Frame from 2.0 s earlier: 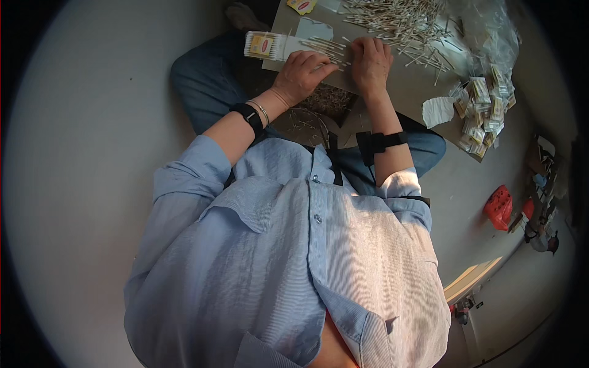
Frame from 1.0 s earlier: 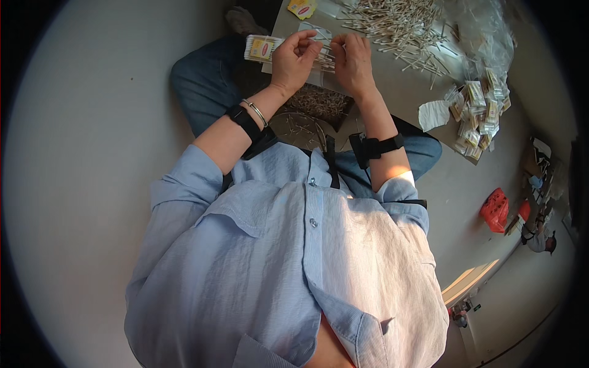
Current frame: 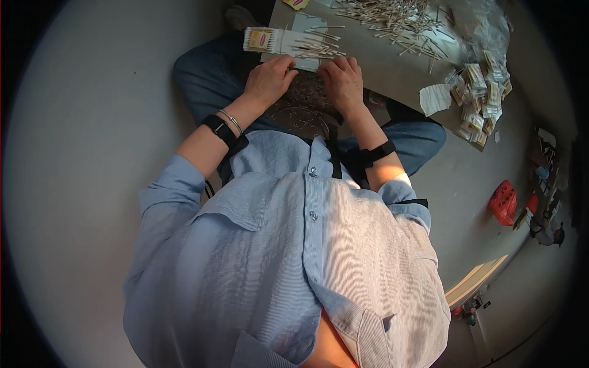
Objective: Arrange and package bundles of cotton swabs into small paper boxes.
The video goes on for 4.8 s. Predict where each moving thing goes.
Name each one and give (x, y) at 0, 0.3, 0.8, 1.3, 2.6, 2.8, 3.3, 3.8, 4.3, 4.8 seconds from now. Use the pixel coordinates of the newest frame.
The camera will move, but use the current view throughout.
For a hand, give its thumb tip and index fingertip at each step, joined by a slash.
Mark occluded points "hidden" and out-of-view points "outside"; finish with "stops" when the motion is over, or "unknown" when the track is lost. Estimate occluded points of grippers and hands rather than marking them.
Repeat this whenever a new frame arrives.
left hand: (297, 74)/(292, 67) (292, 62)/(290, 57) (303, 64)/(302, 60) (315, 63)/(310, 27) (301, 43)/(301, 21) (303, 43)/(305, 24) (306, 40)/(306, 22) (308, 38)/(308, 21) (310, 33)/(312, 19) (298, 29)/(304, 17)
right hand: (321, 74)/(322, 71) (316, 68)/(319, 65) (327, 64)/(339, 50) (318, 53)/(325, 29) (304, 71)/(317, 39) (304, 69)/(318, 38) (328, 50)/(346, 28) (322, 49)/(339, 25) (328, 41)/(340, 21) unknown

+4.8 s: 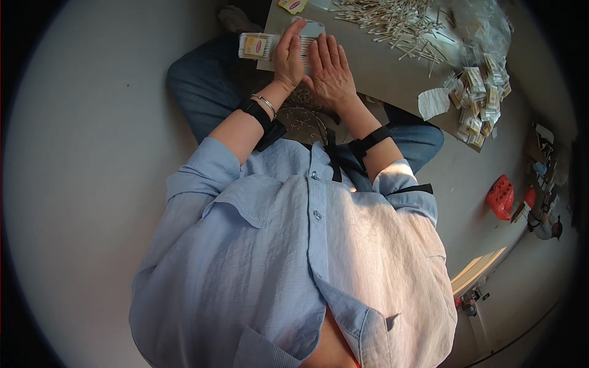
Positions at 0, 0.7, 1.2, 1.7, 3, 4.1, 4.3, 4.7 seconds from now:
left hand: (296, 35)/(302, 21) (301, 35)/(307, 21) (302, 35)/(309, 22) (297, 37)/(303, 26) (302, 82)/(311, 57) (308, 79)/(310, 51) (307, 78)/(310, 49) (306, 77)/(309, 45)

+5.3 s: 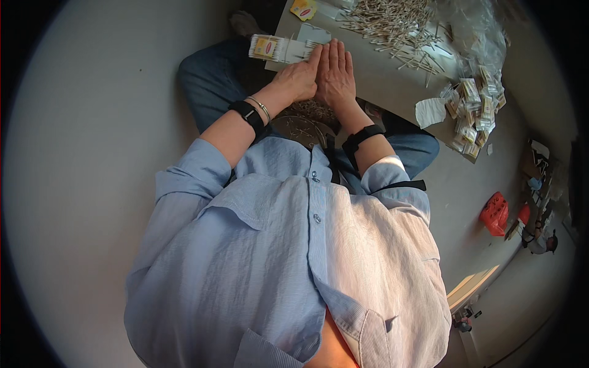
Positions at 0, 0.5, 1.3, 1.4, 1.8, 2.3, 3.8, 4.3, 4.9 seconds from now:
bunch of cotton swabs: (313, 51) (312, 51) (316, 57) (316, 58) (316, 58) (315, 60) (305, 61) stops
left hand: (310, 81)/(313, 46) (315, 78)/(316, 49) (318, 35)/(321, 30) (317, 42)/(323, 32) (311, 49)/(315, 33) (315, 51)/(321, 45) (299, 48)/(304, 33) (300, 52)/(312, 41) (301, 46)/(310, 34)

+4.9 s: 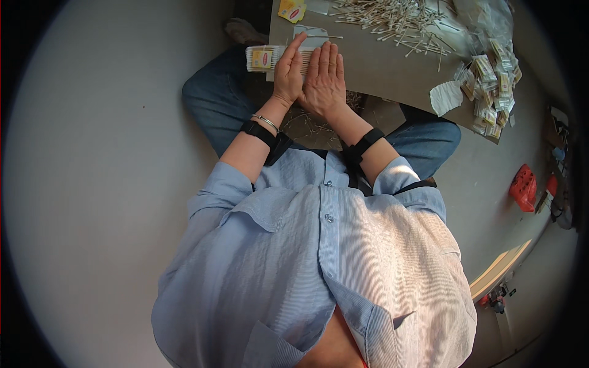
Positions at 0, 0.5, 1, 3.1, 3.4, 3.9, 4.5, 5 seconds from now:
bunch of cotton swabs: (306, 63) (305, 61) (290, 59) hidden hidden hidden hidden hidden
left hand: (298, 52)/(305, 36) (257, 53)/(248, 39) (255, 52)/(256, 41) (264, 79)/(261, 71) (311, 79)/(320, 65) (310, 78)/(315, 72) (310, 81)/(315, 74) (324, 71)/(324, 61)
right hand: (297, 84)/(320, 49) (291, 83)/(320, 48) (276, 78)/(302, 44) (325, 51)/(323, 49) (322, 69)/(319, 63) (353, 34)/(354, 18) (329, 59)/(328, 45) (333, 67)/(326, 53)

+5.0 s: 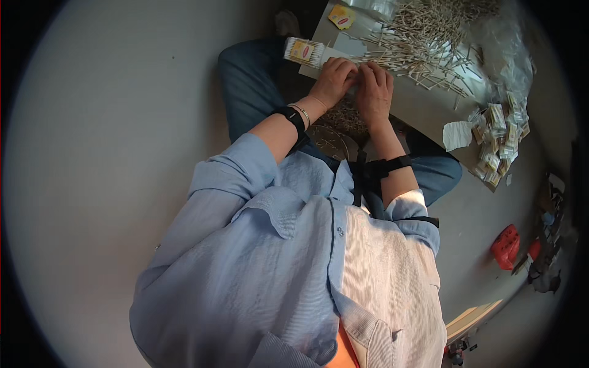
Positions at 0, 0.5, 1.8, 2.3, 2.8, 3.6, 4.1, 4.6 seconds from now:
left hand: (353, 80)/(356, 71) (365, 85)/(364, 75) (293, 41)/(289, 31) (286, 45)/(311, 44) (283, 41)/(312, 43) (286, 46)/(282, 40) (352, 84)/(357, 73) (354, 83)/(356, 77)
right hand: (363, 79)/(361, 64) (388, 77)/(388, 66) (313, 76)/(331, 45) (305, 87)/(331, 50) (310, 90)/(333, 50) (322, 82)/(338, 53) (367, 90)/(370, 82) (367, 77)/(370, 73)

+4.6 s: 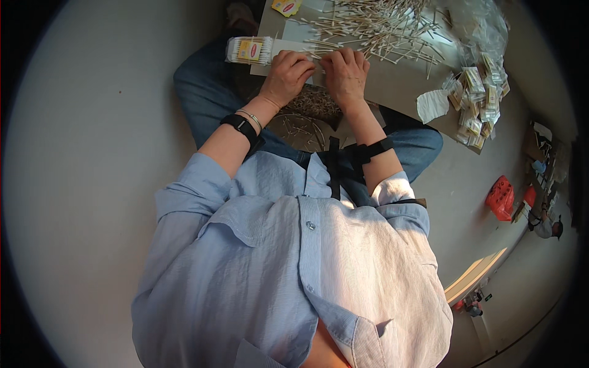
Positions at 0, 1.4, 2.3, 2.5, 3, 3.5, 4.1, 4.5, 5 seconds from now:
single cotton swab: hidden hidden hidden hidden hidden (368, 55) (342, 66) (340, 63) hidden
left hand: (312, 73)/(313, 66) (311, 70)/(313, 50) (311, 69)/(311, 41) (313, 70)/(314, 43) (304, 63)/(311, 38) (308, 66)/(319, 50) unknown
right hand: (325, 63)/(327, 58) (330, 64)/(330, 58) (332, 62)/(326, 49) (343, 61)/(350, 42) (317, 63)/(333, 38) (369, 66)/(373, 66) (373, 80)/(375, 76) (350, 74)/(353, 71) (334, 54)/(333, 48)

